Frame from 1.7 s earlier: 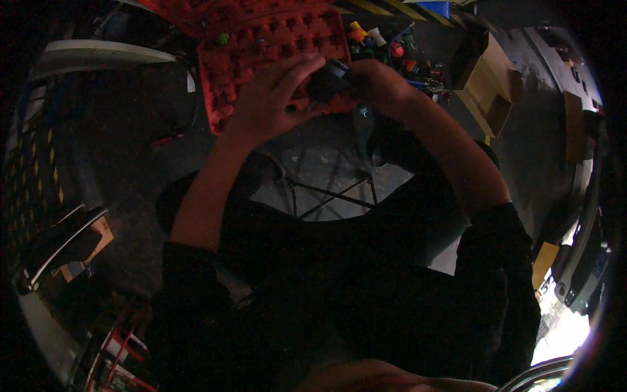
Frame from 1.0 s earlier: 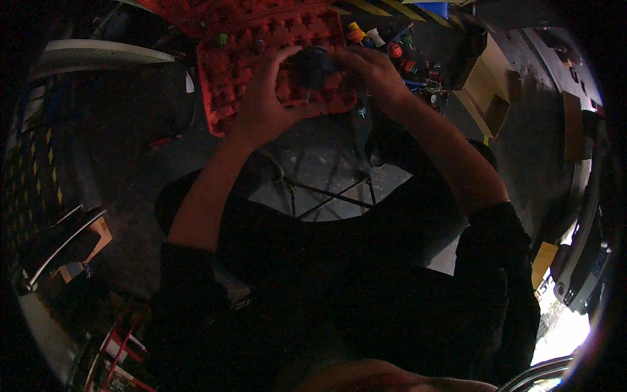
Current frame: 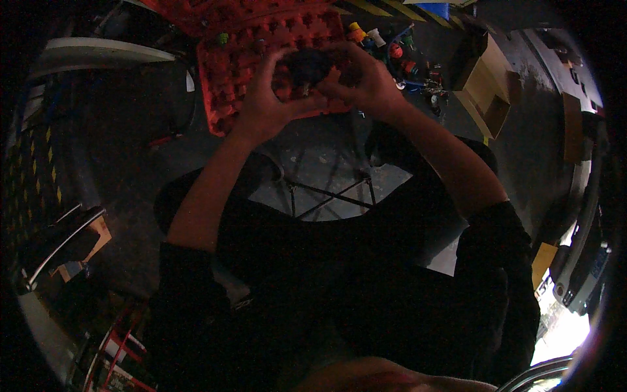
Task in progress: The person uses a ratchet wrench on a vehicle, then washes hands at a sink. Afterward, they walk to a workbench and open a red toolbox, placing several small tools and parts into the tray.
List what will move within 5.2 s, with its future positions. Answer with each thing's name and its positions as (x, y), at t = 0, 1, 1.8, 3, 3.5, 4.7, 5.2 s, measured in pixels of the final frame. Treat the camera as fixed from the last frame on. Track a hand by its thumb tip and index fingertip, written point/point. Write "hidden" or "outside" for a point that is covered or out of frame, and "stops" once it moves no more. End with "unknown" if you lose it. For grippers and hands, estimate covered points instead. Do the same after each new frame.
dark round adapter cap with metal stem: (308, 67) (308, 67) (308, 67) (311, 68) (317, 68) (326, 89) (308, 67)
left hand: (322, 103)/(294, 54) (303, 79)/(291, 56) (299, 77)/(290, 57) (305, 83)/(293, 56) (300, 77)/(296, 66) (313, 92)/(308, 81) (297, 76)/(287, 67)
right hand: (324, 88)/(327, 49) (333, 68)/(323, 54) (345, 55)/(325, 50) (337, 65)/(325, 53) (339, 65)/(327, 43) (331, 74)/(320, 52) (329, 70)/(321, 54)

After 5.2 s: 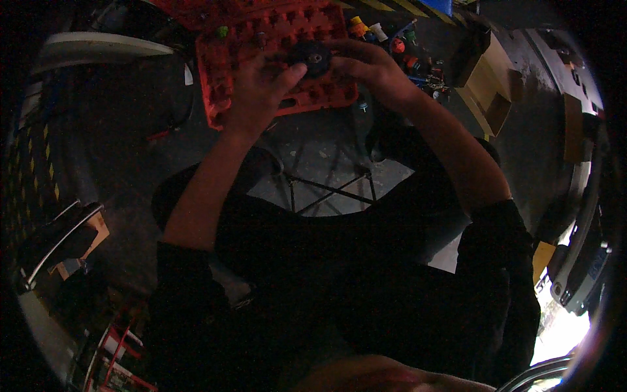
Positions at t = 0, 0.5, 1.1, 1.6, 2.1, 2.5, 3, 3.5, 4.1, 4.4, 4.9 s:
dark round adapter cap with metal stem: (312, 59) (312, 60) (310, 64) (309, 67) (311, 70) (307, 74) (295, 88) (298, 99) (302, 86) (306, 66) (303, 40)
left hand: (301, 68)/(290, 59) (304, 68)/(292, 59) (303, 76)/(291, 62) (304, 83)/(289, 62) (307, 88)/(291, 66) (307, 91)/(290, 65) (315, 106)/(299, 73) (316, 110)/(302, 81) (312, 132)/(309, 124) (310, 144)/(310, 132) (301, 148)/(307, 135)
right hand: (334, 62)/(325, 47) (335, 62)/(326, 46) (335, 73)/(325, 50) (330, 79)/(320, 55) (330, 85)/(324, 56) (328, 90)/(323, 58) (329, 100)/(321, 65) (336, 104)/(317, 75) (321, 94)/(318, 72) (324, 75)/(324, 61) (312, 54)/(312, 40)

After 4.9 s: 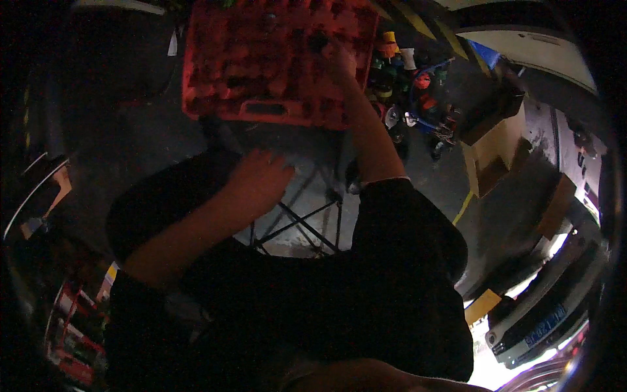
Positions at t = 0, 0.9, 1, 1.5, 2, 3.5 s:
right hand: (322, 55)/(328, 39) (312, 47)/(317, 30) (320, 41)/(329, 28) (327, 37)/(340, 26) (365, 50)/(377, 37) (365, 48)/(380, 38)

